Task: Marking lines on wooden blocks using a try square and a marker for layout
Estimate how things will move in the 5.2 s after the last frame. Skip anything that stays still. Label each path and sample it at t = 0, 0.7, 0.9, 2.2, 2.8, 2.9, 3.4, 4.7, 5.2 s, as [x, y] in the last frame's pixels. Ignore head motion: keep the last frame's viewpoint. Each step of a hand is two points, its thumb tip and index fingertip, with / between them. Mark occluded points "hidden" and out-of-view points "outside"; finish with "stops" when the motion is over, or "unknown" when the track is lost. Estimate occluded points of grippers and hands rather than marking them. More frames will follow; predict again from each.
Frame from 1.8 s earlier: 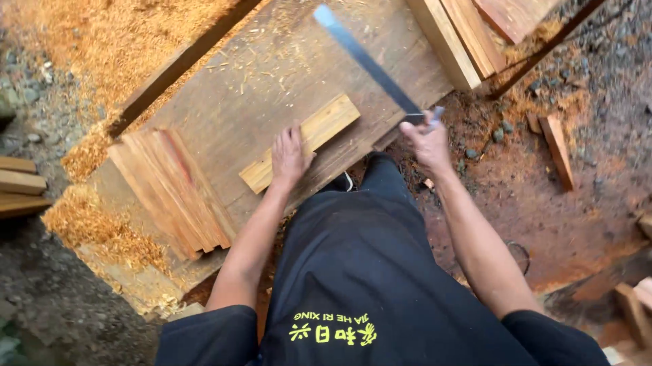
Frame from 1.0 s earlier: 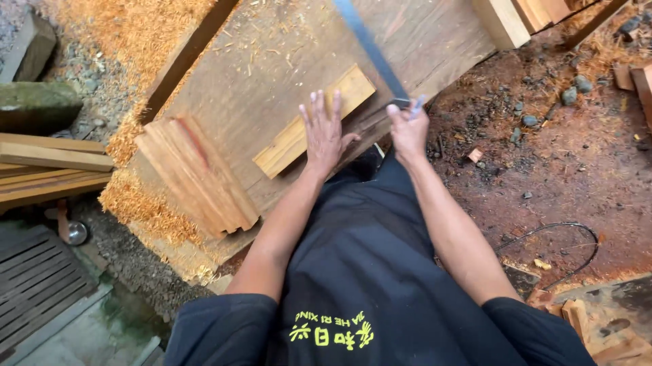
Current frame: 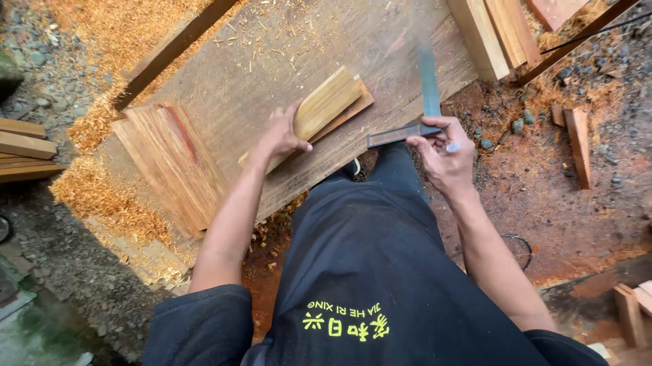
metal try square: [430, 91] [356, 128] [350, 109] [351, 98] [352, 99] [352, 100] [353, 100] [345, 109] [345, 109]
blue and white marker: [450, 146] [370, 122] [376, 124] [366, 82] [363, 83] [362, 83] [372, 100] [364, 101] [357, 96]
pale yellow wooden block: [306, 119] [293, 126] [294, 126] [291, 120] [293, 122] stops
left hand: [311, 153]/[301, 101] [324, 115]/[332, 112] [319, 86]/[319, 82] [333, 87]/[328, 71] [334, 89]/[329, 71] [335, 89]/[330, 73] [335, 88]/[330, 73] [319, 98]/[319, 85] [320, 99]/[320, 84]
right hand: [411, 137]/[424, 121] [358, 133]/[364, 137] [363, 132]/[366, 138] [364, 85]/[358, 76] [359, 85]/[353, 76] [359, 86]/[353, 77] [369, 102]/[363, 96] [364, 104]/[363, 98] [358, 100]/[355, 94]

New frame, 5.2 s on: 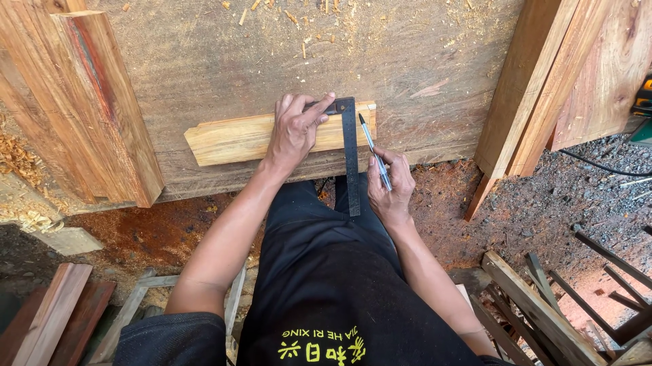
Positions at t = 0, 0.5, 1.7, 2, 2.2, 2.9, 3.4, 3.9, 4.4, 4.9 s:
metal try square: [350, 146] [352, 146] [351, 158] [438, 175] [456, 184] [350, 166] [357, 175] stops
blue and white marker: [375, 153] [376, 153] [369, 190] [418, 218] [433, 225] [362, 198] [428, 192] [394, 192] [386, 190] [384, 190]
pale yellow wooden block: [279, 134] [279, 134] [279, 140] [283, 138] [283, 144] [280, 155] [284, 152] stops
left hand: [327, 117]/[335, 98] [327, 117]/[335, 98] [326, 128]/[334, 111] [304, 174]/[306, 119] [290, 161]/[307, 131] [335, 154]/[340, 124] [342, 145]/[353, 128] stops
right hand: [374, 157]/[374, 150] [374, 156]/[376, 148] [362, 175]/[369, 152] [420, 196]/[403, 197] [439, 202]/[419, 201] [352, 180]/[341, 191] [461, 187]/[427, 181] [394, 186]/[393, 179] [383, 186]/[385, 180] [381, 185]/[382, 179]

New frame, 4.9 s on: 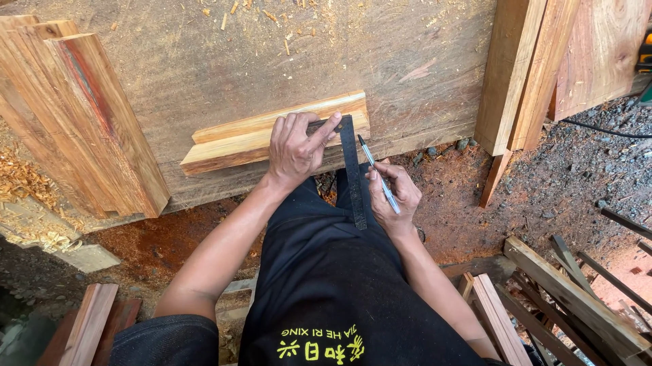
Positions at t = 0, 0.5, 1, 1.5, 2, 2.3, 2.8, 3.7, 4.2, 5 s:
metal try square: [352, 162] [352, 162] [352, 162] [352, 163] [369, 232] [470, 243] [398, 126] [348, 96] [360, 92] [366, 89]
blue and white marker: [379, 175] [376, 173] [375, 173] [380, 184] [414, 211] [483, 307] [413, 191] [367, 156] [372, 150] [376, 152]
pale yellow wooden block: [275, 145] [275, 146] [275, 145] [274, 147] [271, 154] [276, 153] [305, 142] [313, 148] stops
left hand: [333, 133]/[342, 115] [333, 135]/[342, 115] [333, 134]/[342, 116] [334, 135]/[343, 116] [352, 221]/[360, 211] [256, 154]/[249, 156] [312, 126]/[315, 112] [332, 162]/[361, 135] [339, 157]/[368, 131] [341, 153]/[369, 130]
right hand: [375, 170]/[375, 164] [372, 168]/[372, 162] [371, 165]/[371, 163] [375, 173]/[374, 170] [402, 194]/[379, 201] [462, 279]/[452, 267] [403, 177]/[404, 173] [355, 144]/[354, 144] [362, 136]/[361, 136] [367, 138]/[363, 140]

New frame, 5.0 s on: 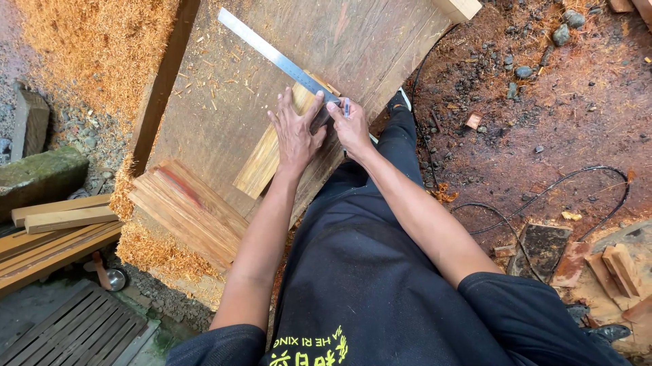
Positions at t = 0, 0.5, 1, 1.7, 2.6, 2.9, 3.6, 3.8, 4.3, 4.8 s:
metal try square: [293, 70] [287, 67] [281, 68] [282, 67] [281, 85] [284, 83] stops
blue and white marker: [346, 108] [353, 96] [308, 76] [357, 84] [333, 124] [332, 120] stops
pale yellow wooden block: [281, 136] [278, 137] [268, 144] [267, 144] [270, 138] stops
left hand: [324, 130]/[322, 96] [322, 129]/[320, 94] [319, 132]/[316, 96] [319, 132]/[316, 98] [310, 141]/[309, 108] [311, 137]/[308, 101] stops
right hand: [328, 102]/[327, 107] [342, 93]/[348, 99] [309, 79]/[300, 73] [345, 91]/[347, 96] [318, 119]/[317, 120] [316, 116]/[319, 119] [316, 113]/[318, 112] stops

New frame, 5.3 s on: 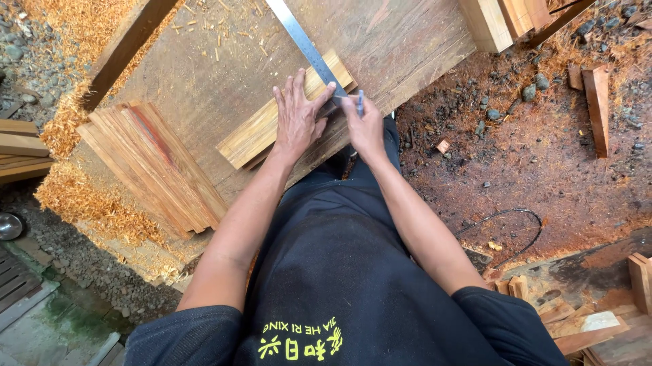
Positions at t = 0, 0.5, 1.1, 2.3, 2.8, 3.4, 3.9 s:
metal try square: [313, 56] [306, 51] [308, 53] [310, 53] [302, 45] [378, 40] [291, 52]
blue and white marker: [360, 104] [340, 72] [346, 93] [338, 85] [352, 98] [417, 97] [343, 97]
left hand: [322, 122]/[333, 86] [320, 124]/[330, 89] [319, 123]/[329, 90] [320, 123]/[331, 90] [321, 124]/[321, 75] [279, 129]/[272, 118] [320, 125]/[319, 90]
right hand: [345, 101]/[343, 103] [343, 79]/[335, 62] [349, 103]/[339, 92] [342, 96]/[331, 82] [333, 97]/[340, 100] [402, 92]/[402, 94] [328, 95]/[326, 101]

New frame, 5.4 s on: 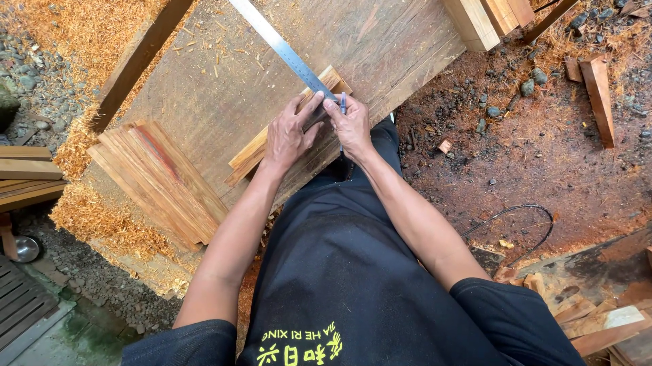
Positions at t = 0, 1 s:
right hand: [325, 100]/[323, 100] [343, 100]/[335, 87]

